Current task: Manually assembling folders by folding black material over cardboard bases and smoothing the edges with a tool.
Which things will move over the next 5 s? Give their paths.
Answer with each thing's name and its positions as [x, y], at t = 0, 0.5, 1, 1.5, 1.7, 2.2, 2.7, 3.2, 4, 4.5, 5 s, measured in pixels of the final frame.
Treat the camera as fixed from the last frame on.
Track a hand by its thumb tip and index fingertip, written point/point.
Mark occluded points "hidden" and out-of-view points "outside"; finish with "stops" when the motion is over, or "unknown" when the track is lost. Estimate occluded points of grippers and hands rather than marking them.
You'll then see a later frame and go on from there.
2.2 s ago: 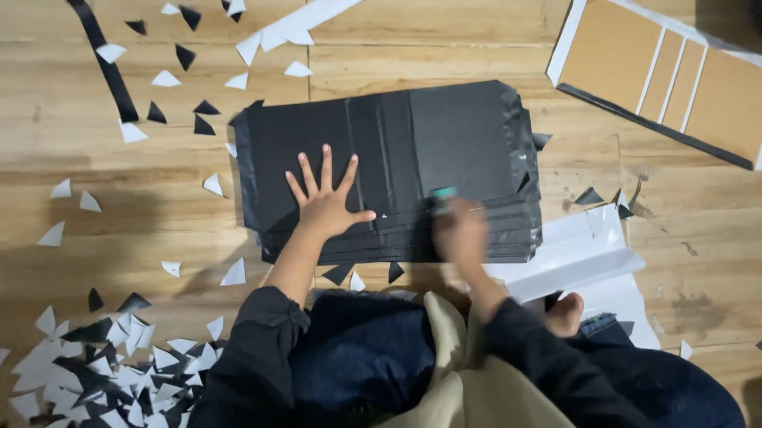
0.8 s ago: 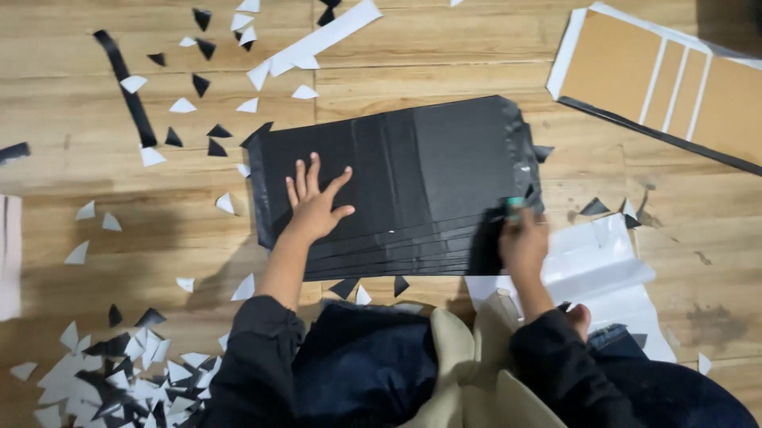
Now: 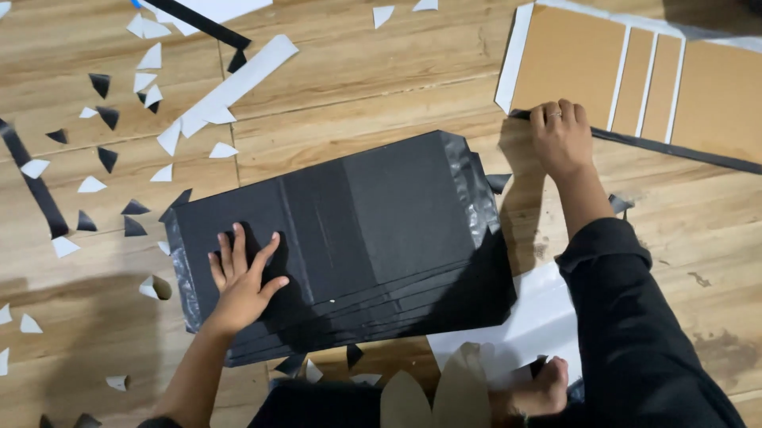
green smoothing tool: [536, 268] [576, 280] stops
black-covered cardboard folder: [648, 86] [648, 88] [624, 111] [406, 309] [358, 354] [275, 385] [280, 373] outside [248, 262] [290, 233] [293, 233]
left hand: [286, 277]/[276, 236] [286, 277]/[277, 236] [284, 276]/[275, 236] [310, 318]/[336, 366] [288, 341]/[295, 334] [242, 392]/[250, 392] [266, 371]/[257, 353] [227, 416]/[244, 391] [186, 231]/[152, 188] [232, 222]/[226, 173] [336, 269]/[318, 222]
right hand: [542, 118]/[543, 110] [546, 120]/[541, 100] [546, 151]/[547, 139] [344, 324]/[343, 312] [321, 349]/[312, 319] [419, 324]/[382, 307] [406, 343]/[369, 327] [399, 371]/[363, 364] [370, 206]/[348, 154] [372, 201]/[340, 141] [364, 209]/[344, 151]

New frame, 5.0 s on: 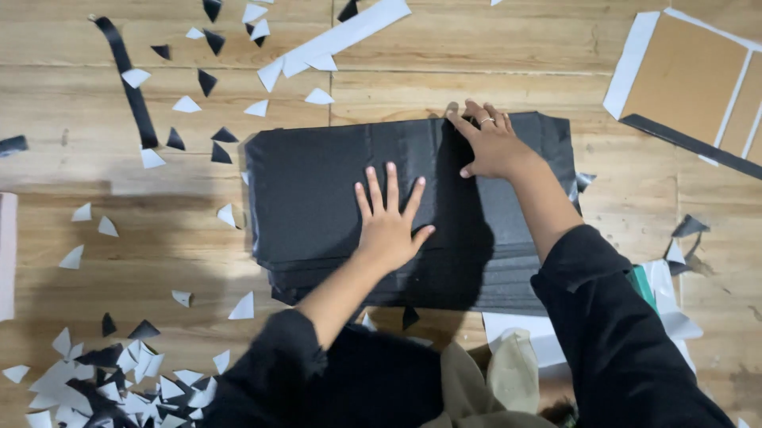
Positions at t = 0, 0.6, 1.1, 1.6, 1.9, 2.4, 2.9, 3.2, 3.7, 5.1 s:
green smoothing tool: [641, 285] [641, 285] [623, 267] [364, 258] [513, 226] [404, 241] [545, 232] [387, 243] hidden [644, 249]
left hand: [432, 229]/[422, 181] [367, 237]/[345, 195] [353, 247]/[341, 192] [352, 247]/[341, 196] [349, 247]/[340, 199] [352, 247]/[341, 199] [337, 232]/[336, 196] [338, 230]/[334, 195] [335, 232]/[329, 191] [362, 246]/[356, 207]
right hand: [461, 178]/[453, 118] [503, 200]/[519, 173] [616, 281]/[640, 266] [367, 273]/[367, 254] [509, 247]/[518, 229] [409, 267]/[400, 244] [540, 240]/[552, 238] [388, 266]/[389, 258] [325, 276]/[327, 265] [640, 246]/[666, 256]

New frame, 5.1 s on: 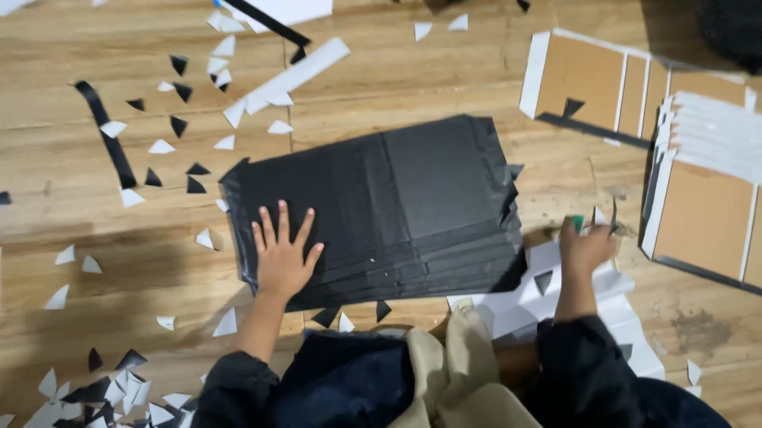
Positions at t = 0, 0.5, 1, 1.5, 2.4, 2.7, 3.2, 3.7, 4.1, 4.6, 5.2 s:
black-covered cardboard folder: [637, 95] [644, 84] [635, 100] [461, 170] [365, 224] [363, 249] [343, 255] [352, 169] [348, 160] [356, 190] [358, 191]
left hand: [322, 245]/[313, 211] [330, 240]/[320, 203] [329, 242]/[319, 206] [267, 224]/[312, 217] [316, 294]/[319, 265] [306, 315]/[315, 291] [273, 274]/[279, 263] [276, 191]/[256, 115] [282, 175]/[266, 106] [293, 202]/[292, 140] [359, 224]/[345, 187]
right hand: [570, 220]/[592, 226] [520, 112]/[538, 103] [543, 135]/[551, 132] [433, 225]/[439, 206] [442, 276]/[437, 251] [440, 274]/[409, 252] [445, 258]/[429, 239] [423, 156]/[439, 118] [414, 142]/[418, 96] [413, 173]/[408, 127] [368, 203]/[376, 172]

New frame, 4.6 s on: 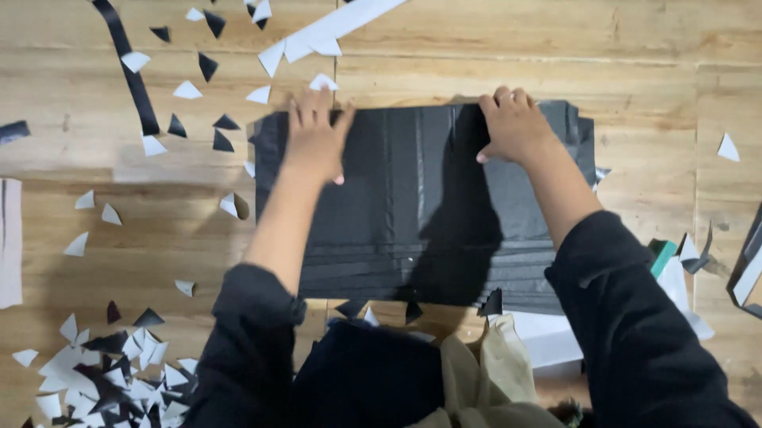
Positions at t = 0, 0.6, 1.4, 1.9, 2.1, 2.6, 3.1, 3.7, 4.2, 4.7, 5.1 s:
green smoothing tool: [661, 257] [661, 257] [609, 227] [464, 242] [536, 238] [524, 235] [352, 242] [403, 242] [578, 252] [635, 269] [635, 269]
black-covered cardboard folder: [751, 283] [751, 283] [751, 283] [751, 283] [751, 283] [751, 283] [751, 283] [751, 283] [751, 283] [751, 283] outside
left hand: [341, 181]/[350, 107] [414, 218]/[404, 173] [378, 253]/[335, 180] [378, 251]/[343, 183] [378, 252]/[340, 183] [374, 244]/[341, 183] [343, 217]/[327, 173] [344, 220]/[329, 175] [351, 224]/[339, 183] [341, 234]/[359, 205] [381, 254]/[359, 209]
right hand: [482, 162]/[486, 105] [427, 194]/[442, 159] [587, 240]/[623, 222] [469, 264]/[473, 241] [532, 257]/[546, 240] [518, 251]/[528, 240] [369, 274]/[359, 254] [416, 271]/[403, 247] [567, 267]/[580, 250] [701, 266]/[731, 253] outside

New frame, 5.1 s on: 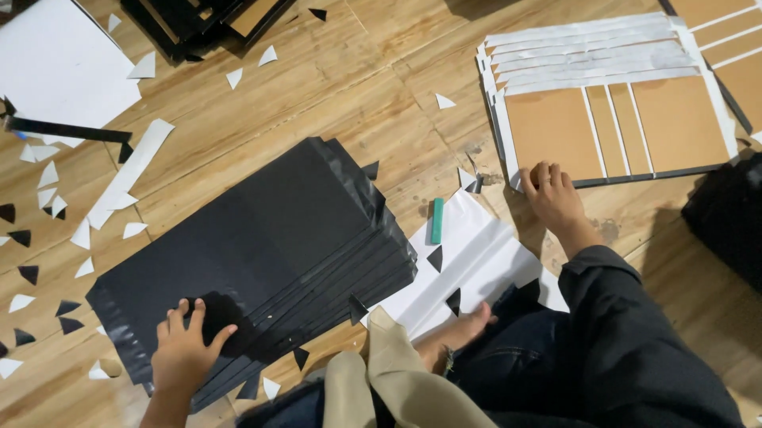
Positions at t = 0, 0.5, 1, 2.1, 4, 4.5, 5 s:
black-covered cardboard folder: [618, 131] [641, 175] [613, 199] [567, 165] stops
stack of black folders: [252, 273] [252, 273] [252, 273] [253, 262] [261, 292] stops
left hand: [234, 328]/[201, 304] [220, 346]/[197, 311] unknown
right hand: [538, 181]/[531, 170] [548, 206]/[552, 191] [533, 266]/[519, 246] [363, 202]/[387, 194] [582, 352]/[569, 306] [582, 321]/[572, 308] outside

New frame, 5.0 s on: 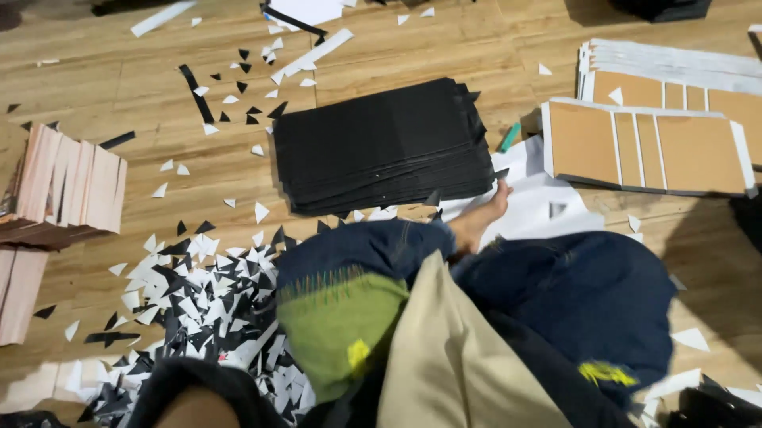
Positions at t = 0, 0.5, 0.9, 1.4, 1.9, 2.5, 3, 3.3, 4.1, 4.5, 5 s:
black-covered cardboard folder: [371, 128] [371, 128] [371, 128] [372, 140] [377, 154] [381, 131] [381, 131] [381, 131] [381, 131] [381, 131] hidden
black-covered cardboard folder: [639, 149] [639, 149] [639, 149] [639, 149] [635, 151] [633, 139] [515, 66] [417, 162] [379, 181] [373, 126] [373, 147]
stack of black folders: [381, 149] [381, 149] [381, 149] [379, 153] [383, 173] [384, 159] stops
left hand: [250, 236]/[264, 290] [263, 155]/[270, 145] [287, 178]/[275, 188] [298, 208]/[287, 217] [293, 219]/[266, 214] [298, 203]/[271, 184] [383, 136]/[383, 113] [371, 169]/[383, 152] [294, 194]/[318, 193] [295, 134]/[300, 89] [307, 153]/[315, 102]
right hand: [699, 241]/[655, 222] [573, 218]/[566, 218] [490, 163]/[497, 155] [477, 175]/[485, 175] [555, 187]/[552, 153] [585, 164]/[571, 144] [540, 86]/[532, 65] [390, 195]/[381, 189] [453, 178]/[427, 173] [431, 113]/[424, 71] [424, 135]/[416, 92]

